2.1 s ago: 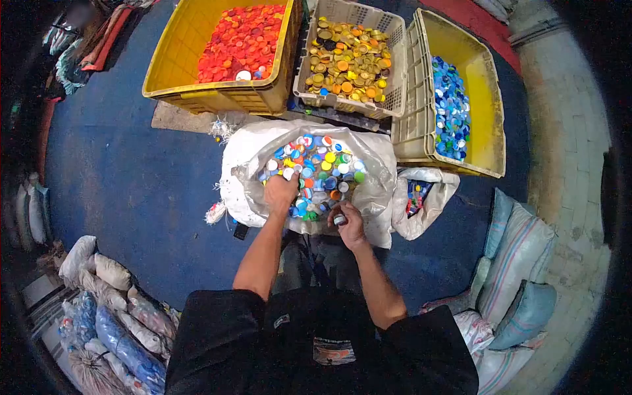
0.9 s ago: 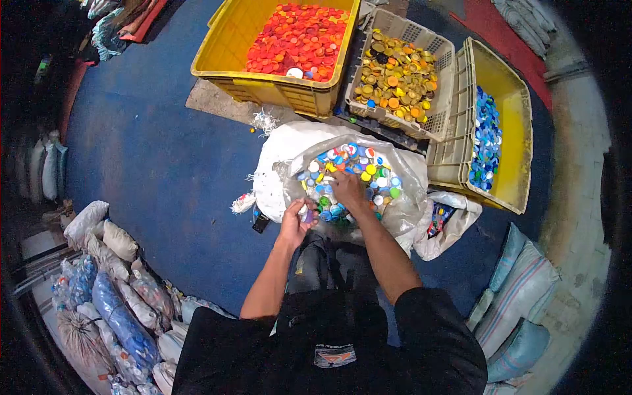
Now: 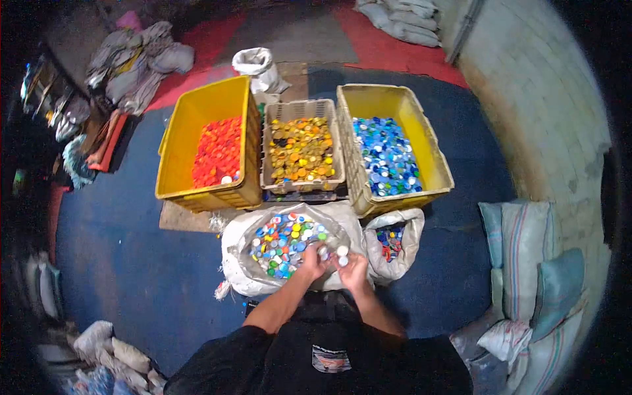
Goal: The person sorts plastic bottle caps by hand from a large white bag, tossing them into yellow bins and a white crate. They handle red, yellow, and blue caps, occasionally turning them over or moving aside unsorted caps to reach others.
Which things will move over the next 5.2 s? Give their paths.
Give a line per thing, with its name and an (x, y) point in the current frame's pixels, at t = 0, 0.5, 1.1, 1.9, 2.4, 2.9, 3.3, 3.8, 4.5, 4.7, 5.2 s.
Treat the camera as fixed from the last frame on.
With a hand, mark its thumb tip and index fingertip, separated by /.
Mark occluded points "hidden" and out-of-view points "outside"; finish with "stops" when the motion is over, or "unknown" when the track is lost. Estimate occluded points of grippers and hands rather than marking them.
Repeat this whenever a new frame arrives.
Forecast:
handful of yellow and gold bottle caps: hidden hidden hidden (296, 226) (316, 261) (321, 257) (319, 246) (320, 247) (324, 251) (327, 257) (323, 245)
handful of yellow and gold bottle caps: hidden hidden hidden hidden hidden hidden (273, 237) (270, 269) (297, 256) (302, 256) (294, 255)
left hand: (321, 243)/(328, 242) (316, 190)/(329, 195) (277, 288)/(280, 287) (272, 275)/(272, 273) (285, 243)/(281, 238) (292, 235)/(291, 225) (275, 230)/(277, 227) (267, 259)/(271, 264) (302, 260)/(304, 249) (304, 257)/(308, 248) (295, 251)/(299, 247)
right hand: (353, 252)/(342, 247) (414, 216)/(411, 218) (311, 248)/(311, 245) (295, 227)/(290, 219) (321, 253)/(317, 254) (317, 252)/(319, 253) (320, 248)/(323, 243) (317, 247)/(323, 242) (331, 252)/(322, 245) (333, 257)/(324, 251) (317, 236)/(318, 240)

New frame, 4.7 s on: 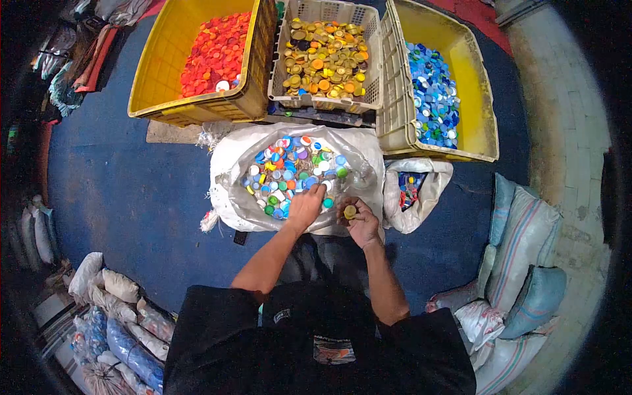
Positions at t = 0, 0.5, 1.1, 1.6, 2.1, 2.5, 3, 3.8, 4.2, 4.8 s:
handful of yellow and gold bottle caps: (350, 211) (346, 193) (330, 154) (327, 187) (308, 215) (306, 196) (280, 207) (284, 203) (299, 206) (326, 219)
handful of yellow and gold bottle caps: (313, 198) (305, 201) (274, 215) (265, 207) (284, 211) (245, 191) (239, 222) (249, 204) (259, 198) (277, 225)
left hand: (316, 200)/(323, 190) (308, 196)/(313, 190) (273, 203)/(280, 202) (274, 207)/(270, 201) (298, 214)/(291, 200) (257, 191)/(249, 186) (242, 218)/(241, 218) (256, 202)/(249, 193) (263, 196)/(255, 190) (267, 216)/(282, 213)
right hand: (357, 213)/(346, 201) (340, 179)/(339, 184) (325, 154)/(331, 150) (325, 175)/(322, 176) (301, 203)/(301, 204) (295, 180)/(296, 180) (277, 208)/(270, 201) (283, 191)/(279, 186) (295, 191)/(291, 190) (329, 210)/(321, 202)

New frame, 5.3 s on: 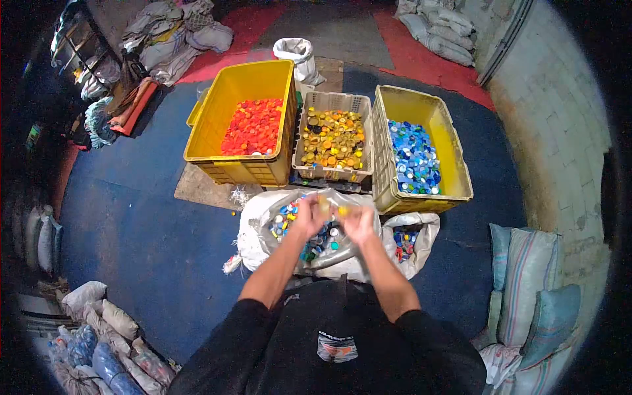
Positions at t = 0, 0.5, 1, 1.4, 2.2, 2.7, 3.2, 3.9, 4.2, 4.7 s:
handful of white bottle caps: hidden hidden (334, 220) (332, 217) (347, 245) (344, 242) (333, 230) (340, 233) (342, 235) (351, 251)
handful of white bottle caps: hidden hidden hidden hidden (279, 217) (283, 217) (296, 261) (297, 254) (305, 222) (324, 201)
left hand: (314, 193)/(325, 196) (278, 214)/(293, 217) (294, 257)/(296, 257) (292, 263)/(291, 263) (285, 222)/(275, 211) (287, 215)/(279, 209) (291, 249)/(297, 254) (302, 245)/(301, 247) (313, 221)/(310, 221) (328, 204)/(328, 199)
right hand: (355, 206)/(350, 205) (354, 220)/(352, 225) (331, 221)/(333, 213) (327, 220)/(329, 210) (348, 232)/(346, 236) (337, 239)/(339, 240) (330, 234)/(335, 223) (336, 227)/(338, 228) (350, 227)/(340, 228) (359, 242)/(349, 246)

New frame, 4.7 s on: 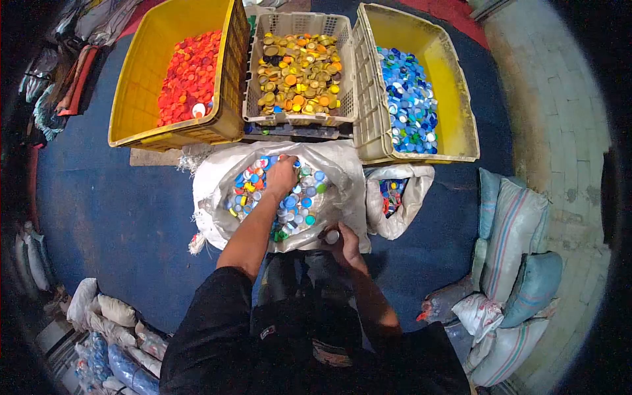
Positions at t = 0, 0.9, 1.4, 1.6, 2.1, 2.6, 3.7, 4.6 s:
handful of white bottle caps: (332, 236) (299, 174) (285, 163) (282, 189) (280, 222) (293, 232) (382, 208) hidden
handful of white bottle caps: (290, 165) (266, 224) (248, 240) (249, 222) (256, 216) (251, 233) (352, 198) hidden
left hand: (296, 169)/(296, 161) (260, 210)/(269, 212) (247, 228)/(254, 225) (259, 219)/(255, 213) (267, 221)/(256, 210) (255, 226)/(260, 216) (353, 177)/(365, 177) (256, 266)/(261, 266)
right hand: (341, 223)/(329, 229) (290, 173)/(297, 168) (273, 167)/(283, 164) (273, 171)/(277, 181) (266, 204)/(268, 215) (285, 220)/(278, 222) (406, 208)/(392, 196) (306, 222)/(302, 212)

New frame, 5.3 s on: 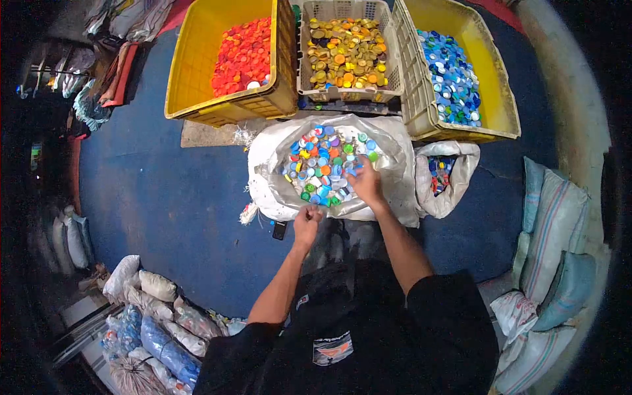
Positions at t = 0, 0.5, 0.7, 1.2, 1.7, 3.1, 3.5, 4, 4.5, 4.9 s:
handful of blue and clear bottle caps: (354, 172) (369, 198) (371, 204) (368, 200) (331, 162) (353, 181) (352, 180) (352, 168) (367, 178) (381, 192)
handful of blue and clear bottle caps: hidden hidden hidden (318, 188) (304, 200) (292, 174) (291, 190) (296, 210) (321, 188) (338, 169)
left hand: (319, 213)/(317, 209) (338, 177)/(339, 159) (339, 176)/(338, 161) (310, 181)/(322, 176) (298, 194)/(307, 189) (301, 174)/(293, 169) (293, 182)/(292, 178) (297, 193)/(295, 197) (329, 187)/(324, 185) (346, 174)/(343, 159)
right hand: (349, 174)/(359, 156) (375, 189)/(371, 192) (378, 194)/(374, 199) (375, 187)/(362, 185) (324, 164)/(329, 156) (357, 166)/(351, 169) (351, 162)/(346, 167) (351, 172)/(350, 159) (363, 149)/(360, 162) (379, 171)/(379, 184)

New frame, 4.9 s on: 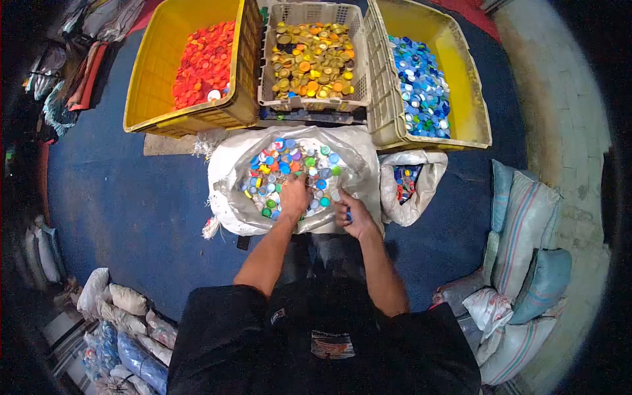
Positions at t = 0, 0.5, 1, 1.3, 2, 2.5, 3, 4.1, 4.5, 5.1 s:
handful of blue and clear bottle caps: (345, 210) (349, 214) (340, 207) (327, 207) (334, 208) (361, 211) hidden hidden hidden hidden
handful of blue and clear bottle caps: (299, 185) (305, 182) (303, 196) (280, 208) (292, 211) (332, 204) hidden hidden hidden hidden
blue bottle cap: hidden hidden hidden hidden hidden hidden hidden (317, 185) (291, 194) (288, 191)
left hand: (308, 190)/(305, 175) (312, 179)/(307, 174) (296, 188)/(303, 197) (273, 198)/(286, 201) (285, 197)/(297, 194) (324, 183)/(336, 187) (439, 73)/(446, 93) (268, 242)/(269, 239) (275, 197)/(279, 196) (279, 191)/(277, 188)
right hand: (342, 189)/(342, 202) (345, 196)/(346, 206) (343, 184)/(335, 199) (325, 186)/(328, 202) (341, 209)/(327, 193) (371, 199)/(360, 194) (484, 155)/(477, 155) (317, 189)/(324, 180) (293, 201)/(293, 189) (289, 198)/(287, 185)

